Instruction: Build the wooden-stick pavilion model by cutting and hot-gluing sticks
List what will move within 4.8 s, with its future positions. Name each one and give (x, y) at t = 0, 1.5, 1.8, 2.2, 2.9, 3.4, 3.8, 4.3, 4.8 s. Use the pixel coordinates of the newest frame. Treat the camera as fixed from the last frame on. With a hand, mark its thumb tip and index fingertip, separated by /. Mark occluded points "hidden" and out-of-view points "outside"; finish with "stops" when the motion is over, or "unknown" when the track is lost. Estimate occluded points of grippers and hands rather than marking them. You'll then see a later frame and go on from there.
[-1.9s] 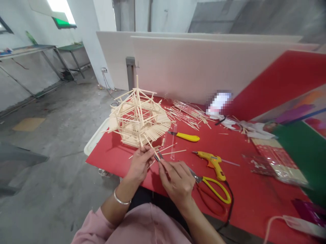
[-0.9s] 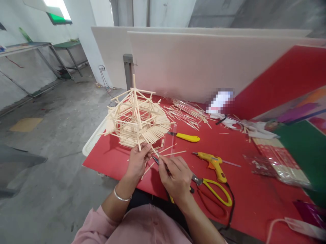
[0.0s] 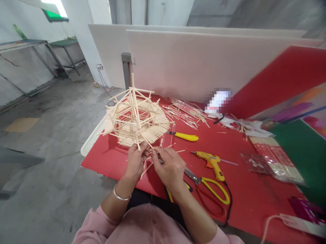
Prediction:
yellow and black snips: (169, 190) (169, 190) (169, 190) (169, 190) (169, 190) (169, 190) (169, 190) (166, 180) (182, 196)
thin wooden stick: (149, 144) (148, 141) (148, 141) (148, 141) (162, 166) (166, 176) (156, 166) (148, 162) (156, 159)
left hand: (149, 142)/(146, 146) (147, 140)/(146, 145) (147, 140)/(146, 145) (147, 140)/(146, 144) (160, 169)/(163, 163) (165, 176)/(167, 176) (154, 169)/(156, 171) (147, 163)/(147, 164) (154, 162)/(154, 163)
right hand: (155, 151)/(154, 149) (154, 147)/(153, 147) (153, 147)/(153, 147) (153, 147)/(154, 147) (167, 170)/(169, 173) (169, 177)/(171, 180) (176, 179)/(181, 162) (172, 198)/(170, 176) (194, 220)/(170, 202)

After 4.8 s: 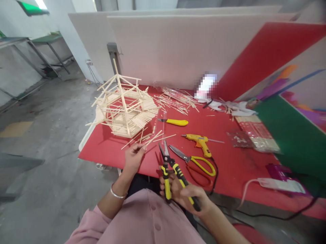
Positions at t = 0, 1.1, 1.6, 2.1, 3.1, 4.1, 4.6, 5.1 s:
yellow and black snips: (171, 171) (164, 169) (164, 169) (165, 169) (164, 165) (162, 155) stops
scissors with yellow and red handles: (194, 164) (194, 164) (194, 164) (194, 164) (194, 164) (189, 160) (191, 178) (183, 189)
thin wooden stick: (148, 144) (157, 150) (157, 150) (154, 147) (139, 145) (147, 150) (151, 160) (157, 168)
left hand: (146, 146)/(146, 147) (151, 154)/(153, 161) (152, 154)/(150, 162) (151, 152)/(149, 158) (141, 148)/(141, 148) (152, 151)/(151, 149) (157, 160)/(158, 160) (163, 175)/(169, 176)
right hand: (181, 188)/(161, 178) (170, 187)/(162, 158) (170, 186)/(161, 159) (172, 189)/(160, 161) (168, 177)/(164, 162) (199, 172)/(193, 159) (184, 179)/(187, 160) (175, 194)/(175, 171)

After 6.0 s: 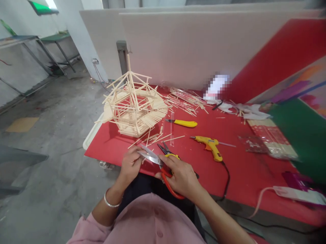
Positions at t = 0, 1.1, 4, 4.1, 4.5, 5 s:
scissors with yellow and red handles: (164, 167) (169, 170) (208, 162) stops
yellow hot glue gun: (210, 144) (210, 144) hidden hidden (164, 115) (160, 116)
thin wooden stick: (140, 150) (144, 151) (146, 130) (146, 130) (145, 127) (144, 125)
left hand: (143, 154)/(148, 157) (146, 155)/(151, 159) (149, 130)/(148, 133) (149, 130)/(147, 133) (149, 129)/(148, 133) (147, 125)/(146, 130)

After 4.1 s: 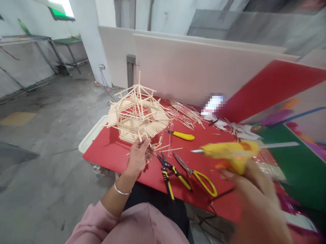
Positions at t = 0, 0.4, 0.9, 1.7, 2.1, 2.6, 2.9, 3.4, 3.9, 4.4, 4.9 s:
yellow hot glue gun: hidden (166, 126) (162, 127) (164, 129) (168, 134) (177, 135) (178, 136) (178, 136) (178, 135) (184, 139) (235, 166)
thin wooden stick: (148, 139) (147, 135) (146, 133) (145, 133) (145, 133) (146, 133) (146, 133) (145, 132) hidden hidden hidden
left hand: (151, 139)/(148, 141) (151, 139)/(149, 141) (149, 134)/(147, 138) (149, 135)/(147, 139) (150, 136)/(147, 138) (151, 135)/(148, 138) (152, 135)/(147, 137) (148, 132)/(149, 140) (150, 137)/(148, 141) (151, 143)/(150, 146) (152, 151)/(151, 149)

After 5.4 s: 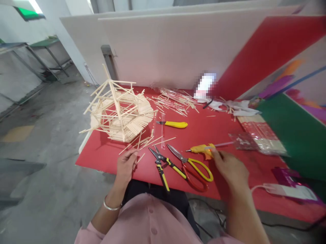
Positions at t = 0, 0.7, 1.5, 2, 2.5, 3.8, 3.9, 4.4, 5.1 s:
yellow hot glue gun: (217, 150) (205, 152) stops
long thin wooden stick: hidden (139, 148) (139, 163) (143, 162) (152, 177) (145, 152) (145, 151) (146, 150) (148, 149)
left hand: (138, 151)/(139, 150) (134, 160)/(135, 163) (140, 169)/(139, 174) (145, 169)/(143, 173) (160, 191)/(158, 189) (137, 141)/(138, 147) (136, 140)/(137, 146) (137, 138)/(136, 143) (137, 137)/(137, 143)

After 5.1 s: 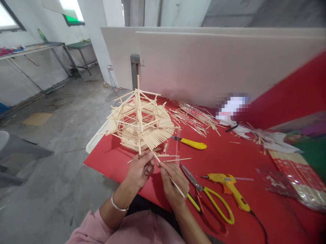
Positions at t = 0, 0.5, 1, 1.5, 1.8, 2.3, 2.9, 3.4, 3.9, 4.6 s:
yellow and black snips: (192, 201) (192, 201) (192, 201) (192, 201) (192, 201) (192, 201) (192, 201) (173, 192) (200, 202) (175, 208)
long thin wooden stick: (164, 167) (163, 167) (164, 168) (165, 169) (165, 168) (164, 168) (159, 170) (161, 191) (151, 186) (157, 194)
left hand: (155, 152)/(151, 157) (154, 151)/(152, 159) (154, 151)/(153, 159) (153, 150)/(154, 160) (153, 151)/(155, 160) (152, 150)/(155, 160) (154, 158)/(154, 162) (162, 182)/(160, 183) (155, 179)/(153, 179) (161, 190)/(164, 193)
right hand: (163, 170)/(157, 164) (163, 170)/(158, 164) (164, 170)/(160, 164) (164, 167)/(159, 161) (165, 168)/(161, 162) (165, 168)/(160, 162) (169, 189)/(170, 173) (180, 213)/(175, 182) (196, 216)/(180, 192) (180, 225)/(171, 194)

